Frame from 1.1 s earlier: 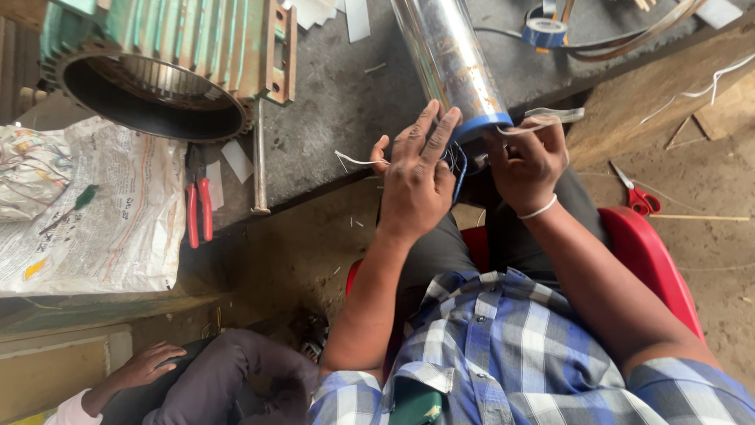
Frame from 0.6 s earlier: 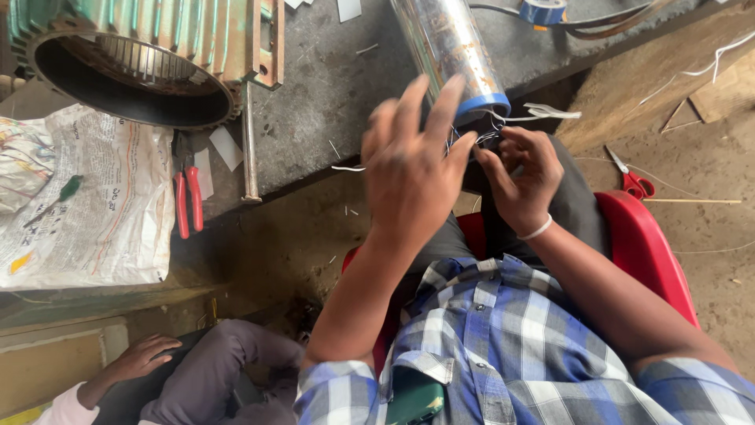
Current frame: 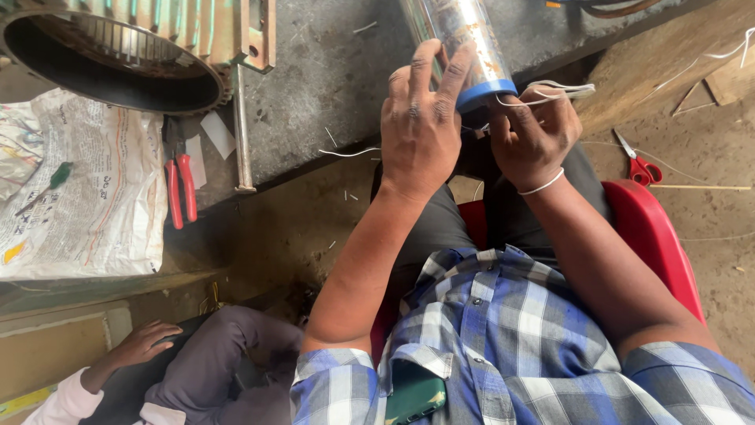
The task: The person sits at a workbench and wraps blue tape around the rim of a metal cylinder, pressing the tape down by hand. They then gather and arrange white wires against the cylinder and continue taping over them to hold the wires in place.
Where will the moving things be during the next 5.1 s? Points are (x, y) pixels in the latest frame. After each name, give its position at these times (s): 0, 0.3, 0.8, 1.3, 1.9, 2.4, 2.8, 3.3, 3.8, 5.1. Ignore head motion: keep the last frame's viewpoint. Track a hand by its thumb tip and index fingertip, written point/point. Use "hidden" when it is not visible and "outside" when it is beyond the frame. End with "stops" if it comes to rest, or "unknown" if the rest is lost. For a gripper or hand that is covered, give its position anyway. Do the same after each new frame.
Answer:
shiny metal cylinder with blue taped rim: (458, 42) (457, 46) (462, 40) (463, 49) (439, 12) (443, 2) (445, 13) (451, 21) (453, 22) (459, 19)
left hand: (449, 102)/(468, 47) (443, 102)/(465, 41) (450, 104)/(478, 41) (449, 106)/(474, 42) (446, 95)/(456, 28) (448, 102)/(451, 27) (451, 107)/(452, 27) (459, 142)/(441, 77) (442, 142)/(441, 76) (443, 116)/(439, 85)
right hand: (494, 95)/(498, 90) (491, 96)/(494, 89) (499, 87)/(498, 79) (491, 121)/(505, 97) (475, 117)/(496, 93) (480, 114)/(490, 96) (467, 125)/(488, 93) (478, 130)/(495, 94) (459, 166)/(473, 157) (466, 142)/(455, 129)

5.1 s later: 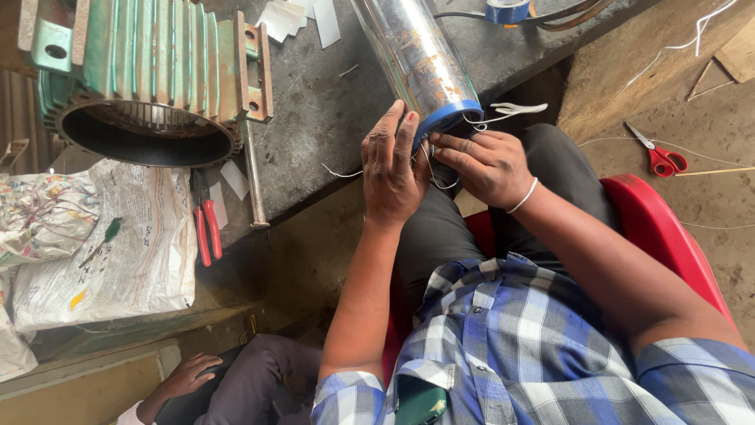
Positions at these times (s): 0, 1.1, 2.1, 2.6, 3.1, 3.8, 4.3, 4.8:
shiny metal cylinder with blue taped rim: (415, 57) (416, 58) (417, 76) (418, 72) (412, 65) (412, 58) (416, 60) (421, 61)
bundle of white lead wires: (513, 110) (517, 107) (357, 179) (365, 169) (377, 166) (374, 165) (378, 165) (382, 166)
left hand: (425, 139)/(413, 113) (431, 120)/(423, 87) (463, 177)/(458, 145) (466, 161)/(459, 128) (475, 153)/(478, 115) (476, 146)/(483, 108) (480, 143)/(488, 100) (484, 145)/(489, 103)
right hand: (452, 159)/(437, 149) (459, 124)/(476, 136) (460, 122)/(470, 120) (460, 120)/(448, 101) (450, 112)/(448, 100) (452, 99)/(455, 93) (473, 96)/(459, 89) (467, 95)/(465, 85)

